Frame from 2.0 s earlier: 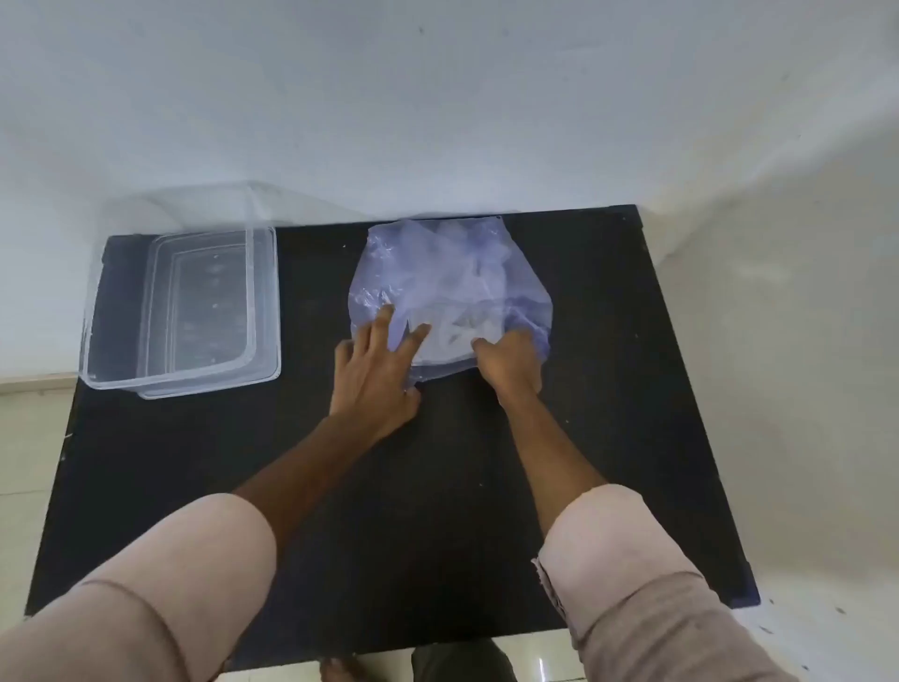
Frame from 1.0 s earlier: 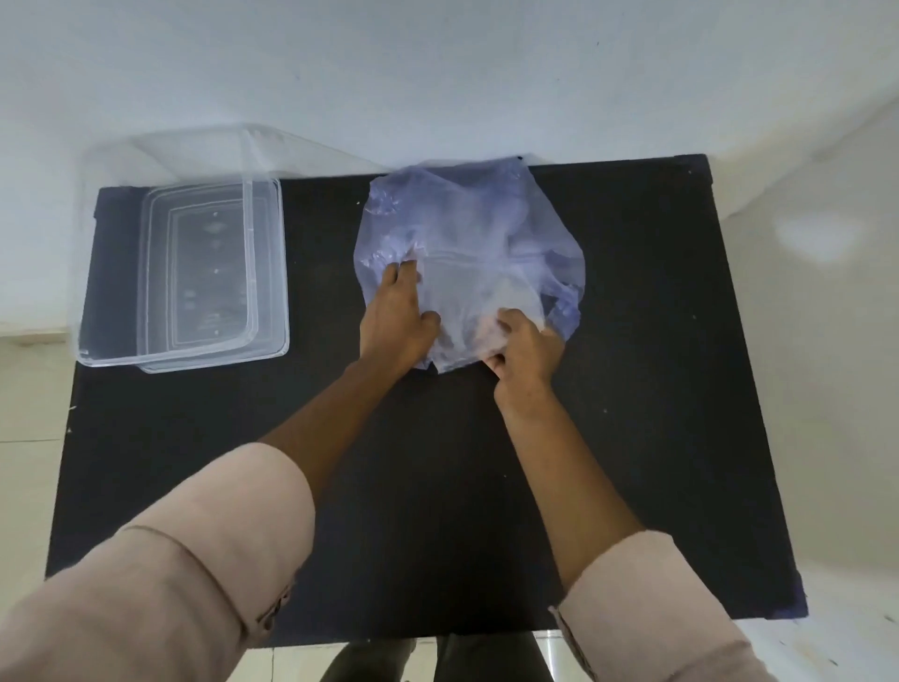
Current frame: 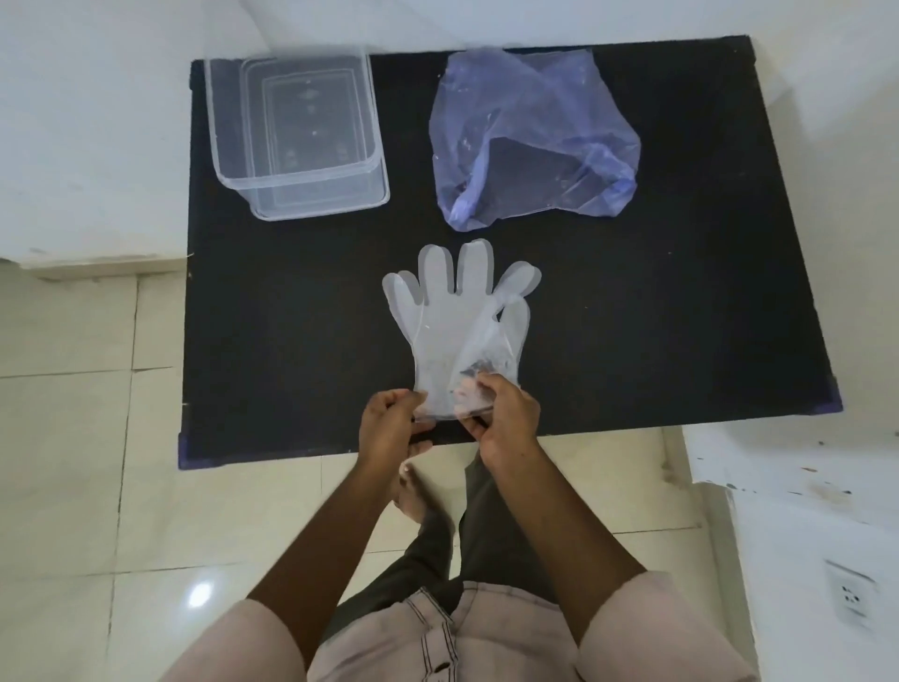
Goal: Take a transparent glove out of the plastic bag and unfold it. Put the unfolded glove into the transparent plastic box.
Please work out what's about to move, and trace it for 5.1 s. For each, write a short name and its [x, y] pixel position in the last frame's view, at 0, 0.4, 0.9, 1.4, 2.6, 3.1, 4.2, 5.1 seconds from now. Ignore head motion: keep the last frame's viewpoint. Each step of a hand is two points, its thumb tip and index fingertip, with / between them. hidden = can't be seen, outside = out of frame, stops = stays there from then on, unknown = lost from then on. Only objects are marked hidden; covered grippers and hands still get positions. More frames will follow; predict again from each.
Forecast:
transparent plastic glove: [458, 335] [442, 340] [443, 334] [442, 332] [447, 323] [445, 323] [522, 238] [444, 303]
transparent plastic glove: hidden hidden hidden hidden [407, 327] [433, 348] [458, 345] [458, 345]
left hand: [421, 392]/[415, 397] [407, 386]/[395, 379] [388, 382]/[390, 385] [381, 393]/[405, 400] [447, 448]/[417, 389] [447, 448]/[418, 387] [470, 246]/[413, 111] [421, 209]/[415, 208]
right hand: [474, 379]/[481, 378] [493, 334]/[490, 338] [500, 337]/[517, 322] [393, 413]/[418, 390] [444, 363]/[450, 362] [464, 318]/[467, 320] [513, 133]/[529, 158] [578, 183]/[574, 185]

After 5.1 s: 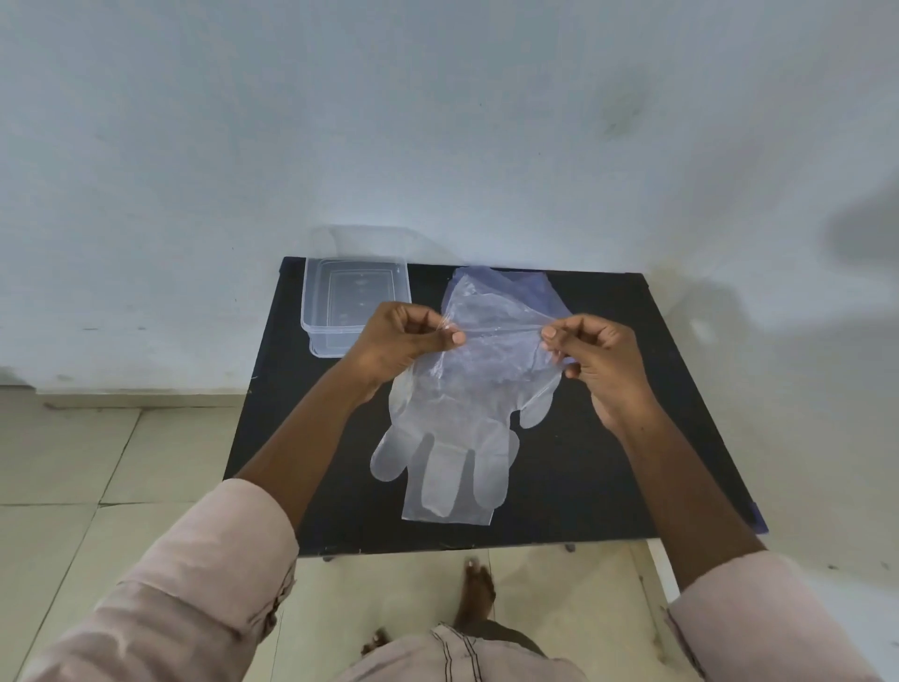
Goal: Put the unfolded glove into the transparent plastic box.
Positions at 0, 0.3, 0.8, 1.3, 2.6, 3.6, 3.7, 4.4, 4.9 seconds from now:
transparent plastic glove: [471, 394] [467, 385] [478, 367] [462, 350] [358, 255] [352, 228] [356, 237] [358, 282] [359, 289]
left hand: [463, 340]/[458, 340] [455, 314]/[455, 309] [445, 299]/[449, 309] [430, 282]/[437, 294] [329, 190]/[340, 192] [336, 242]/[339, 256] [341, 252]/[341, 267] [343, 316]/[346, 318] [338, 325]/[335, 323]
right hand: [543, 333]/[542, 334] [534, 325]/[533, 328] [532, 322]/[534, 327] [528, 301]/[526, 308] [395, 191]/[385, 196] [376, 243]/[371, 251] [374, 248]/[371, 257] [378, 316]/[373, 314] [389, 325]/[384, 317]

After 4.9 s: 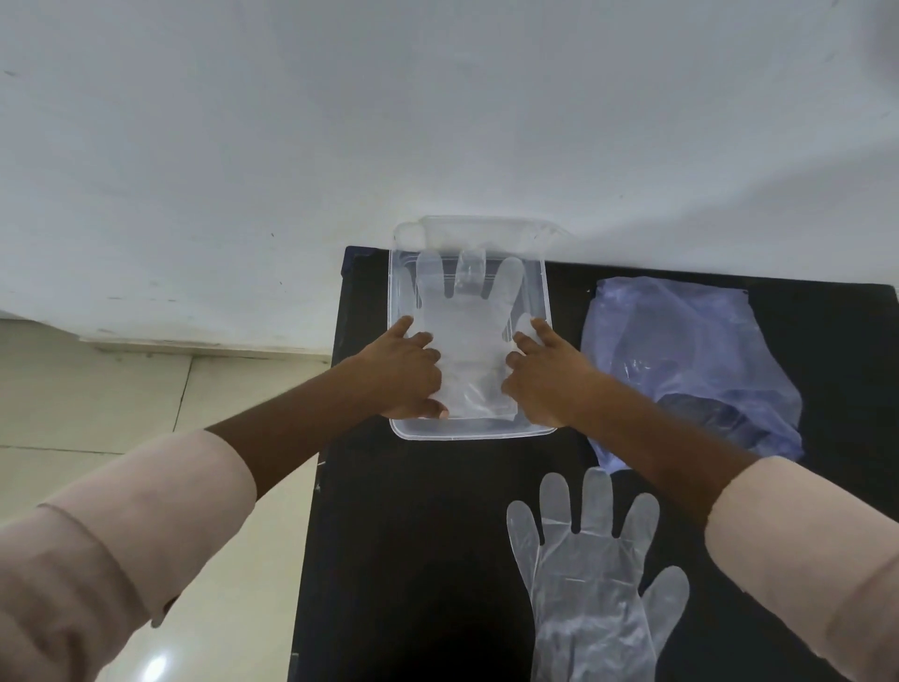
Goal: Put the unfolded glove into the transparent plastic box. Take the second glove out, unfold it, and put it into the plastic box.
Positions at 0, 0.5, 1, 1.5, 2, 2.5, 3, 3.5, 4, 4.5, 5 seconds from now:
transparent plastic glove: [468, 335] [476, 368] stops
transparent plastic glove: [590, 584] [590, 584] [590, 584] [578, 569] [581, 564] [585, 559] [592, 563] [609, 571] [614, 609] [605, 636] [625, 650]
left hand: [441, 411]/[431, 385] [512, 330]/[522, 317] [662, 578]/[665, 558] outside outside/[564, 660] [578, 673]/[573, 673] [578, 656]/[577, 639] [597, 643]/[599, 628] [629, 667]/[632, 667] [659, 675]/[655, 666] outside
right hand: [516, 408]/[502, 379] [557, 342]/[552, 329] [690, 563]/[675, 558] outside outside outside/[690, 665] outside/[694, 665] [715, 676]/[721, 645] outside outside outside

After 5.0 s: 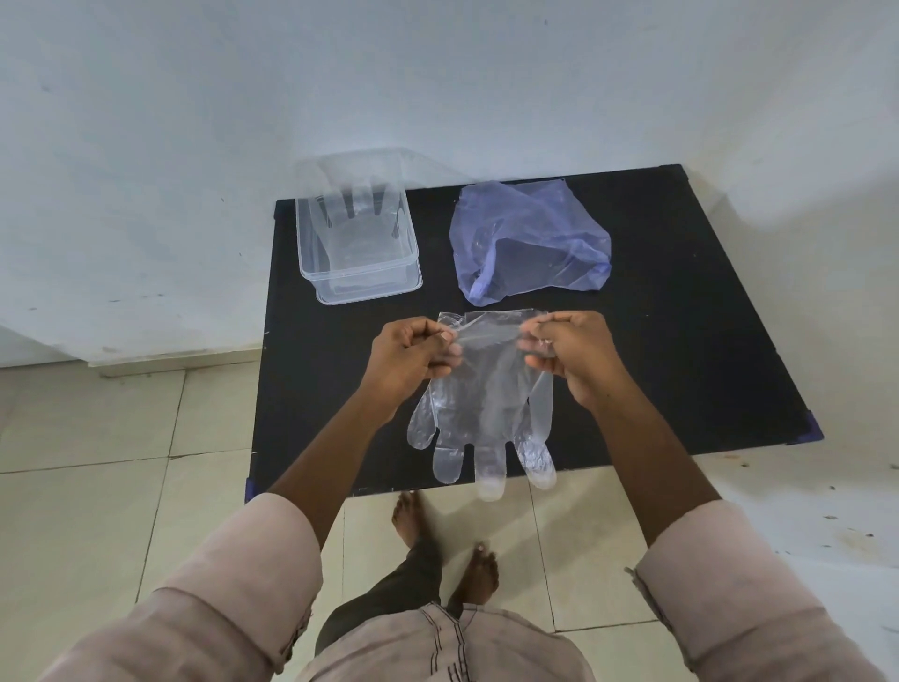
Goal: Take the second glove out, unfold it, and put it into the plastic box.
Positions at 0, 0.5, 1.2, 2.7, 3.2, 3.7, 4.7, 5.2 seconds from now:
transparent plastic glove: [485, 397] [483, 393] [434, 336] [328, 118] [337, 180] [343, 202] [350, 215] [353, 218]
left hand: [447, 335]/[453, 340] [454, 326]/[458, 326] [398, 258]/[417, 267] [297, 158]/[309, 164] [329, 201]/[332, 214] [346, 240]/[350, 227] [340, 267]/[338, 254] [354, 273]/[361, 258]
right hand: [533, 330]/[523, 331] [531, 330]/[517, 333] [491, 270]/[475, 280] [362, 161]/[356, 171] [362, 199]/[360, 210] [359, 224]/[364, 231] [379, 245]/[377, 243] [366, 250]/[370, 249]

